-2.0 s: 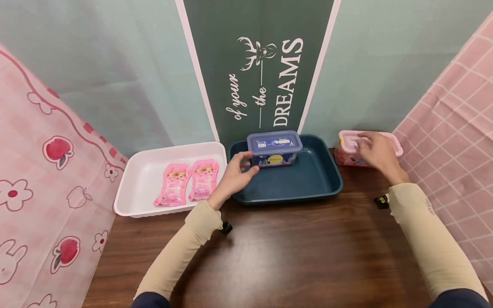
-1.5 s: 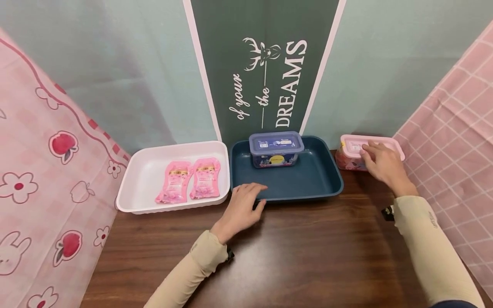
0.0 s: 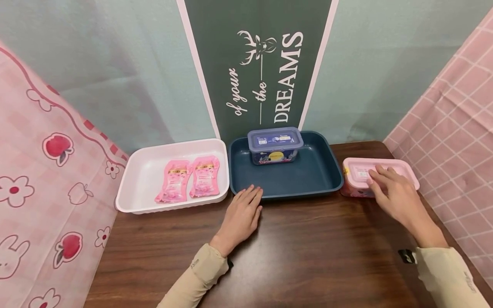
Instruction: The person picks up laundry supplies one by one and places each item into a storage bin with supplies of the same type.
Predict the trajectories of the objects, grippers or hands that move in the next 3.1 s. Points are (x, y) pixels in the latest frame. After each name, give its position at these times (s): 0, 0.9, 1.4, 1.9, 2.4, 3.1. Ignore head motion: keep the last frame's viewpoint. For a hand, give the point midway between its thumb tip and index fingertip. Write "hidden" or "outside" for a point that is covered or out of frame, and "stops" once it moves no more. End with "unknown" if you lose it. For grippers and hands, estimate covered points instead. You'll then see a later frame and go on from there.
pink lidded box of laundry pods: (379, 177) (381, 189) (381, 196) (376, 203) (366, 207) (363, 208)
left hand: (267, 200) (269, 200) (269, 200) (269, 200) (269, 201) (306, 205)
right hand: (380, 177) (381, 192) (380, 199) (375, 207) (364, 213) (394, 202)

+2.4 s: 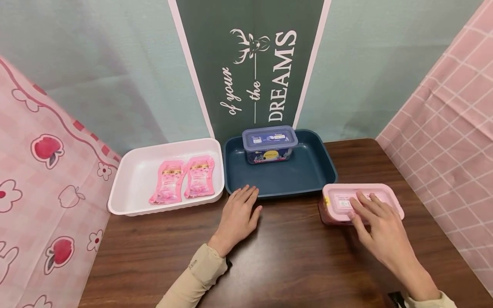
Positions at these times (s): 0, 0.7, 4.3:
pink lidded box of laundry pods: (360, 204) (357, 205) (304, 166)
left hand: (265, 200) (302, 202) (278, 167)
right hand: (358, 209) (387, 198) (344, 157)

